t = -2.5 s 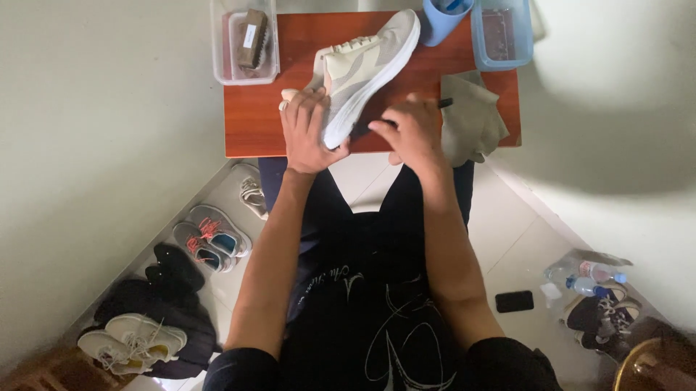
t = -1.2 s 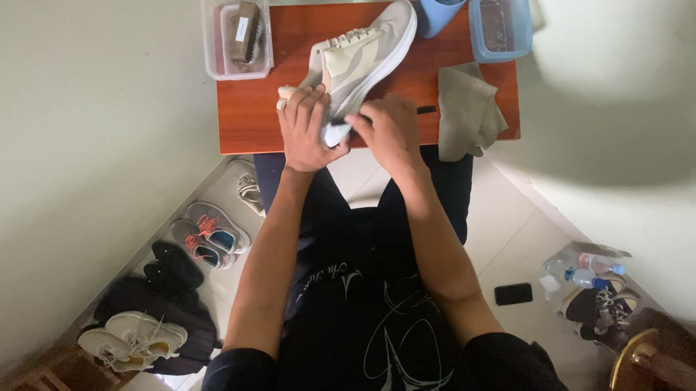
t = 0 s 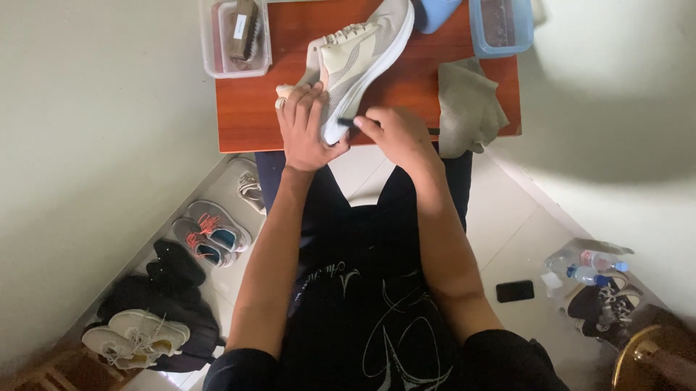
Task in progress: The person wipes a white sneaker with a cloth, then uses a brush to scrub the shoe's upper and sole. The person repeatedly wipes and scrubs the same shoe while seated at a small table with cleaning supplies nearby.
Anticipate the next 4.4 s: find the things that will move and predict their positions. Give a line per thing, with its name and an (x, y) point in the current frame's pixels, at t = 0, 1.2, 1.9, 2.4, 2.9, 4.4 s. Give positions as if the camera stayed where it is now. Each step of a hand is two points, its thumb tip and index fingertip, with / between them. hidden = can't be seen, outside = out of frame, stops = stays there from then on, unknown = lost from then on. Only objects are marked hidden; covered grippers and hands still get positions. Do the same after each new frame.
black toothbrush-style brush: (389, 127) (393, 115) (384, 118) (395, 110) (383, 115) (381, 122)
right hand: (357, 114)/(378, 135) (363, 103)/(381, 127) (345, 115)/(366, 129) (361, 98)/(374, 107) (346, 116)/(361, 124) (347, 123)/(360, 127)

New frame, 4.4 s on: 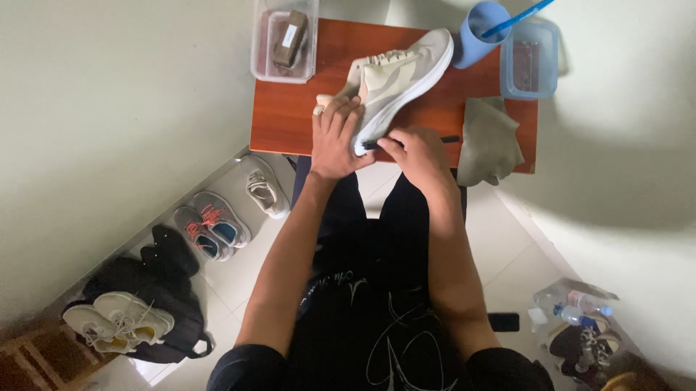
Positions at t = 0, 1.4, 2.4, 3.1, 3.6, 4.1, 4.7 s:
black toothbrush-style brush: (411, 142) (411, 144) (414, 146) (411, 147) (427, 145) (412, 148) (413, 148)
right hand: (379, 139)/(389, 145) (375, 138)/(388, 144) (381, 141)/(392, 144) (375, 140)/(390, 148) (398, 131)/(411, 142) (385, 144)/(395, 154) (380, 144)/(389, 145)

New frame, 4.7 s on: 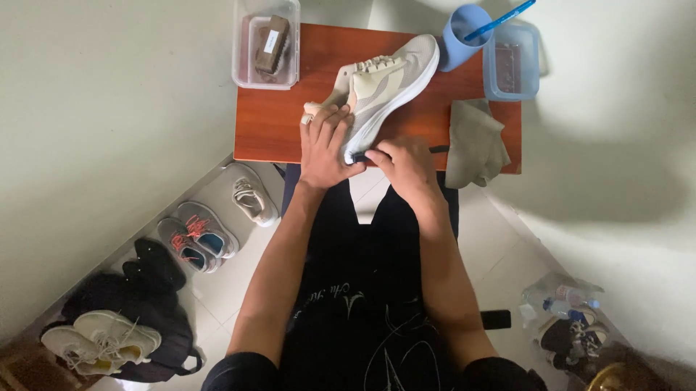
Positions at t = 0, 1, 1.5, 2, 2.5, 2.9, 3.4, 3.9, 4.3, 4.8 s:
right hand: (367, 150)/(376, 151) (367, 138)/(383, 146) (379, 134)/(392, 137) (374, 138)/(388, 141) (375, 137)/(389, 136) (375, 134)/(390, 148) (375, 132)/(389, 150) stops

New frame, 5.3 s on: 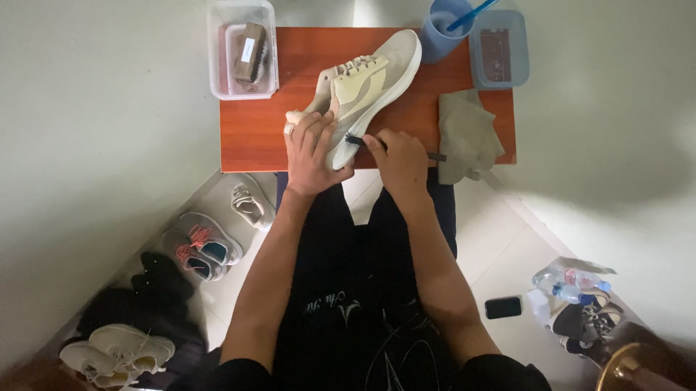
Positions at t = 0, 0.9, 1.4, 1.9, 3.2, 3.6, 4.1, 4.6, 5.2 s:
right hand: (363, 133)/(377, 153) (362, 133)/(377, 148) (363, 131)/(377, 151) (363, 130)/(378, 154) (365, 129)/(381, 153) (364, 133)/(380, 143) (366, 134)/(381, 135) (353, 144)/(370, 153) (357, 143)/(374, 151)

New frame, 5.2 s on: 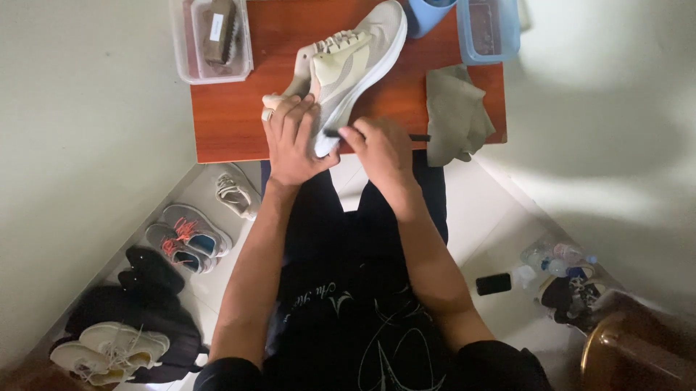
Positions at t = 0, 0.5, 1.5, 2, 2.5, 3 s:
black toothbrush-style brush: (377, 136) (387, 130) (385, 133) (384, 133) (391, 128) (375, 137)
right hand: (340, 129)/(359, 137) (356, 117)/(372, 130) (349, 121)/(368, 142) (348, 120)/(363, 135) (358, 115)/(374, 128) (342, 134)/(365, 147)

